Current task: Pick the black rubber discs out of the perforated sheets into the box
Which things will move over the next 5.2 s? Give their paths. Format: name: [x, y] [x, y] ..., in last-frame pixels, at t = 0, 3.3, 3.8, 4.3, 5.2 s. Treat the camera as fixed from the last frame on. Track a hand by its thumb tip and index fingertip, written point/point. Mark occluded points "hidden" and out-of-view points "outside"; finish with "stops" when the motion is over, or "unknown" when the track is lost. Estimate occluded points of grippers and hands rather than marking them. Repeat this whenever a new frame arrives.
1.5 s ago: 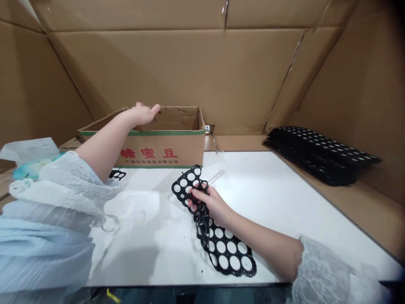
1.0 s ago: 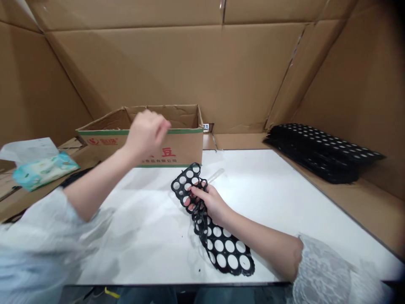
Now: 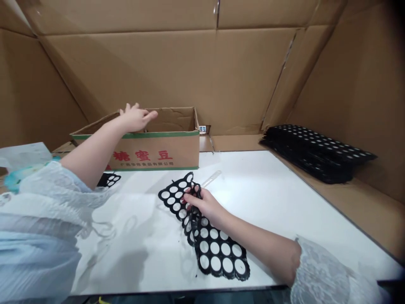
black rubber sheet with large empty holes: [204, 230] [88, 191] [88, 191] hidden hidden
black perforated sheet with rubber discs: [318, 141] [318, 141] [319, 139] [332, 98] [217, 196]
right hand: [184, 194]/[186, 194] [335, 153]/[343, 148] [347, 149]/[346, 148] [360, 60]/[360, 61] [291, 185]/[284, 181]

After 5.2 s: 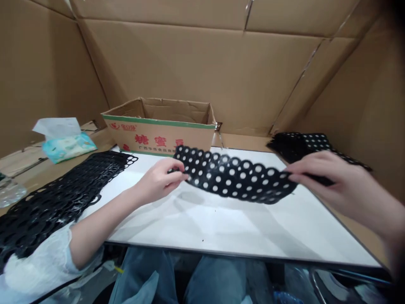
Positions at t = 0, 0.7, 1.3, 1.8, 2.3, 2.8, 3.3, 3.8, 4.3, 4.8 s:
black perforated sheet with rubber discs: [231, 177] [221, 208] [225, 180] [222, 206] [221, 204] [219, 204] [221, 204] [221, 202] [218, 198] [218, 190]
white plastic stick tool: [217, 172] [217, 172] [215, 173] [214, 174] [216, 153] [202, 178] [204, 182] [206, 186] [199, 189] [210, 177]
left hand: [182, 180]/[187, 180] [185, 189]/[185, 183] [182, 186]/[183, 181] [182, 191]/[180, 187] [184, 191]/[184, 188] [182, 187]/[179, 188] [181, 187]/[180, 188] [185, 183]/[182, 185] [182, 177]/[179, 184] [183, 169]/[179, 174]
right hand: [292, 177]/[287, 174] [258, 191]/[256, 186] [273, 198]/[279, 196] [226, 175]/[213, 168] [217, 152]/[215, 150] [197, 177]/[196, 176] [191, 182]/[195, 179] [192, 179]/[192, 181] [187, 179]/[190, 184] [196, 170]/[193, 173]

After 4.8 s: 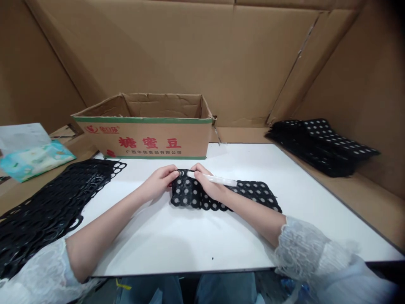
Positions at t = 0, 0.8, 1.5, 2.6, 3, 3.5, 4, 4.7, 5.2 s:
black perforated sheet with rubber discs: [223, 194] [222, 196] [219, 193] [216, 195] [217, 196] [214, 194] [211, 195] [212, 199] [205, 195]
white plastic stick tool: [212, 178] [211, 183] [212, 178] [215, 176] [209, 180] [219, 168] [219, 172] [210, 177] [217, 169]
left hand: [180, 173]/[175, 179] [186, 182]/[184, 186] [183, 179]/[177, 185] [189, 181]/[187, 187] [187, 184]/[182, 191] [186, 181]/[180, 189] [192, 183]/[190, 188] [192, 184]/[185, 192] [185, 178]/[181, 185]
right hand: [195, 172]/[192, 176] [195, 175]/[187, 179] [196, 172]/[192, 179] [200, 174]/[192, 183] [194, 175]/[191, 184] [205, 167]/[202, 180] [205, 171]/[201, 181] [195, 175]/[194, 184] [205, 167]/[201, 179]

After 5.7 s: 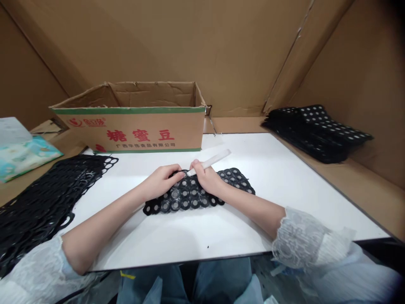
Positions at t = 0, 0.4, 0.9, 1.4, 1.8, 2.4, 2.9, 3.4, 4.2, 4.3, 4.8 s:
black perforated sheet with rubber discs: [199, 190] [201, 191] [198, 189] [197, 190] [197, 187] [190, 188] [189, 189] [183, 187] [181, 191] stops
white plastic stick tool: [209, 162] [198, 164] [205, 159] [207, 160] [193, 174] [206, 162] [202, 165] [208, 159] [191, 168] [191, 168] [207, 160]
left hand: [185, 173]/[180, 181] [183, 178]/[180, 183] [181, 169]/[178, 178] [180, 170]/[177, 179] [181, 175]/[180, 180] [177, 172]/[178, 175] [182, 172]/[179, 179] [175, 172]/[173, 175] [181, 175]/[180, 179] [180, 174]/[178, 179] [181, 172]/[181, 173]
right hand: [195, 159]/[192, 173] [187, 166]/[190, 176] [191, 159]/[198, 168] [193, 161]/[196, 171] [184, 168]/[187, 174] [192, 162]/[198, 172] [188, 166]/[194, 175] [194, 159]/[197, 172] [183, 167]/[187, 176] [182, 168]/[187, 176] [194, 161]/[196, 172]

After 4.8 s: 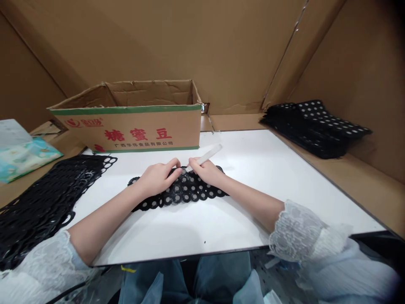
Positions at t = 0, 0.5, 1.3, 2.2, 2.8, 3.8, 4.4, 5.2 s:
black perforated sheet with rubber discs: [178, 187] [173, 189] [172, 186] [166, 193] [165, 189] [157, 191] [155, 189] [155, 188]
white plastic stick tool: [204, 158] [203, 159] [206, 155] [199, 164] [207, 156] [196, 169] [208, 154] [207, 153]

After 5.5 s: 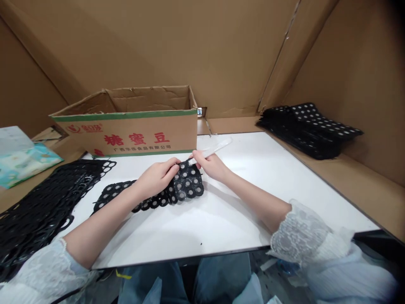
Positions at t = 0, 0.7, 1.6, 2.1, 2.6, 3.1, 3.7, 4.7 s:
black perforated sheet with rubber discs: [152, 191] [148, 192] [145, 193] [145, 193] [147, 191] [155, 190] [204, 185] [202, 184]
white plastic stick tool: [209, 152] [197, 165] [207, 156] [206, 164] [197, 162] [211, 151] [247, 134] [188, 166]
left hand: [179, 167]/[182, 167] [181, 168]/[180, 173] [180, 169]/[176, 175] [182, 169]/[178, 177] [181, 166]/[180, 172] [177, 164]/[178, 155] [160, 187]/[162, 180] [163, 177]/[162, 182]
right hand: [195, 151]/[195, 165] [184, 160]/[187, 170] [191, 156]/[191, 171] [188, 161]/[186, 171] [188, 152]/[190, 163] [197, 152]/[204, 168] [218, 139]/[223, 155] [170, 168]/[175, 179]

